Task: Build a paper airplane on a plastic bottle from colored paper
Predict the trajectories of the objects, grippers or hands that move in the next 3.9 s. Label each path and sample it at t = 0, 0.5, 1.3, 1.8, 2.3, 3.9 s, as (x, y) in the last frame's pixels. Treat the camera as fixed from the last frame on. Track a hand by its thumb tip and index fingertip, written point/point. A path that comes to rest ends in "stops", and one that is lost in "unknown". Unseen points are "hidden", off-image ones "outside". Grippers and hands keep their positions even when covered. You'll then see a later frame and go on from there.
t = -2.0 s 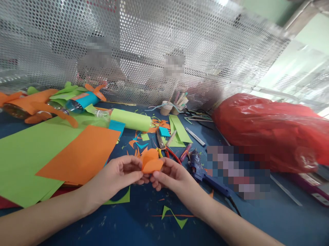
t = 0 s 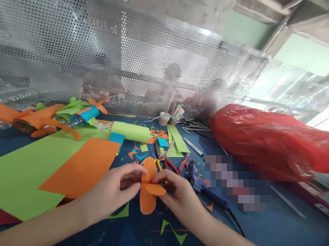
orange paper tail piece: (149, 186) (146, 195) (157, 177) (190, 152) (162, 170) (131, 154)
green-wrapped plastic bottle with blue wings: (125, 131) (130, 132) (129, 122) (135, 134) (118, 186) (104, 193)
dark blue glue gun: (202, 187) (202, 187) (202, 187) (202, 187) (202, 187) (228, 207)
left hand: (141, 181)/(147, 175) (130, 139)/(133, 122) (140, 125)/(131, 115) (137, 149)/(139, 126) (124, 210)/(131, 165) (131, 154)/(116, 173)
right hand: (153, 187)/(153, 186) (154, 196)/(149, 193) (163, 176)/(164, 178) (188, 156)/(185, 149) (165, 167)/(161, 162) (228, 214)/(207, 200)

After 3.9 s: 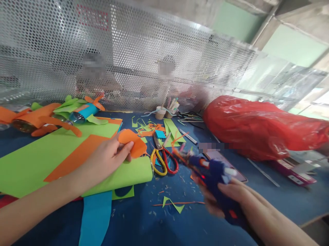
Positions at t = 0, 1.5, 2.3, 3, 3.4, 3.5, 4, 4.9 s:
orange paper tail piece: (133, 143) (133, 142) (133, 143) (140, 156) (141, 154) (141, 155) (144, 168) (145, 164)
green-wrapped plastic bottle with blue wings: (113, 176) (113, 176) (113, 176) (113, 176) (113, 176) (113, 176) (113, 176) (106, 175)
dark blue glue gun: (216, 178) (185, 170) (187, 167) (223, 163) (197, 170) (195, 171) hidden hidden
left hand: (134, 144)/(121, 160) (133, 142)/(128, 155) (134, 143)/(127, 154) (140, 150)/(136, 153) (138, 147)/(137, 149) (138, 147)/(136, 149) (145, 158)/(141, 161) (126, 160)/(126, 158)
right hand: (216, 183)/(200, 176) (182, 187)/(166, 182) (186, 187)/(166, 180) (212, 164)/(212, 179) (199, 175)/(196, 167) (197, 178)/(195, 168) (149, 163)/(147, 161) (149, 158)/(147, 160)

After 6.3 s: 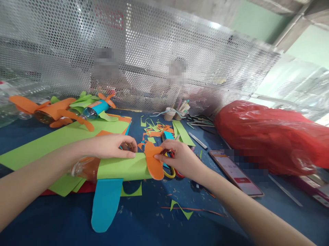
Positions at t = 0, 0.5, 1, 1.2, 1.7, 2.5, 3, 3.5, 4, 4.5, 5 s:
orange paper tail piece: (154, 160) (154, 162) (154, 163) (154, 165) (153, 168) (154, 175) (153, 176) (154, 172) (156, 177) (154, 163) (156, 144)
green-wrapped plastic bottle with blue wings: (116, 167) (115, 169) (115, 170) (115, 171) (114, 173) (113, 180) (114, 179) (113, 176) (111, 183) (118, 173) (130, 152)
scissors with yellow and red handles: (171, 167) (171, 167) (171, 167) (171, 167) (171, 167) (171, 167) (171, 167) (171, 167) (170, 158) (171, 152) (174, 148)
left hand: (136, 155)/(135, 155) (137, 157)/(139, 150) (138, 158)/(137, 155) (138, 159)/(138, 155) (137, 162)/(138, 156) (135, 171)/(138, 163) (135, 172)/(139, 163) (136, 167)/(137, 161) (132, 178)/(138, 153) (133, 175)/(138, 147) (141, 155)/(142, 135)
right hand: (156, 156)/(160, 159) (155, 160)/(157, 158) (152, 159)/(155, 158) (151, 161)/(153, 159) (167, 159)/(162, 152) (156, 174)/(151, 175) (154, 174)/(149, 175) (155, 170)/(152, 169) (174, 162)/(178, 158) (176, 157)/(173, 149) (175, 150)/(174, 148)

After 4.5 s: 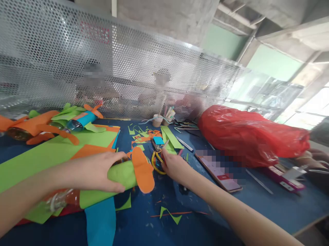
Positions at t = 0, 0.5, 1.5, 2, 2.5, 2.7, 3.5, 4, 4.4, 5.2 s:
orange paper tail piece: (142, 170) (143, 152) (158, 153) (158, 152) (147, 140) (151, 139) (152, 132) (152, 139) (148, 133) (149, 135)
green-wrapped plastic bottle with blue wings: (105, 186) (117, 162) (131, 155) (130, 152) (124, 143) (129, 142) (134, 138) (131, 140) (127, 137) (129, 138)
small blue paper rectangle: (159, 140) (159, 140) (159, 140) (159, 140) (159, 140) (159, 140) (159, 140) (159, 140) (161, 136) (165, 131)
scissors with yellow and red handles: (160, 157) (162, 153) hidden hidden (165, 152) stops
left hand: (121, 186)/(127, 156) (129, 164)/(130, 143) (122, 137)/(120, 136) (118, 136)/(117, 138) (112, 130)/(110, 136) (117, 129)/(116, 137) (118, 142)/(118, 136) (112, 142)/(114, 136) (110, 134)/(108, 130) (110, 139)/(108, 135)
right hand: (164, 162)/(161, 154) (162, 156)/(162, 153) (160, 160)/(158, 141) (159, 160)/(159, 141) (158, 164)/(158, 167) (155, 175)/(154, 179) (178, 148)/(176, 145) (173, 147)/(172, 143) unknown

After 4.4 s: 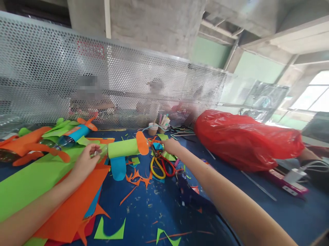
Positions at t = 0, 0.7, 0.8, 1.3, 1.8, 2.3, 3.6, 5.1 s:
orange paper tail piece: (142, 143) (144, 145) (144, 145) (147, 147) (145, 144) (145, 144) (147, 144) (154, 159)
green-wrapped plastic bottle with blue wings: (121, 149) (122, 150) (123, 150) (128, 153) (125, 153) (125, 153) (128, 153) (131, 158)
small blue paper rectangle: (158, 144) (159, 141) (159, 141) (154, 140) (138, 167) (136, 178) (138, 175) (140, 138)
left hand: (103, 148)/(101, 143) (102, 153)/(101, 148) (103, 154)/(102, 149) (108, 157)/(109, 153) (136, 168)/(137, 173) (138, 177)/(134, 182) (116, 154)/(112, 149) (120, 170)/(121, 145)

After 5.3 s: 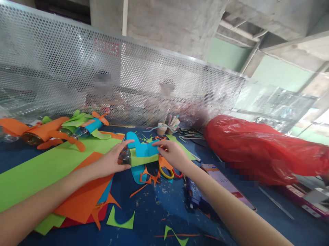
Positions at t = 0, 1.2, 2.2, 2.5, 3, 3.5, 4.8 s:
orange paper tail piece: (164, 163) hidden (161, 144) stops
small blue paper rectangle: (147, 150) (143, 152) (142, 165) (148, 172) (145, 184) (145, 184) (153, 171)
left hand: (130, 165)/(133, 141) (130, 165)/(134, 153) (143, 160)/(146, 153) (148, 174)/(147, 149) (140, 182)/(148, 173) (142, 187)/(149, 171) (147, 182)/(145, 179)
right hand: (159, 148)/(151, 146) (154, 150)/(151, 148) (158, 155)/(146, 149) (161, 160)/(152, 156) (159, 184)/(152, 179) (156, 187)/(155, 188) (157, 182)/(161, 182)

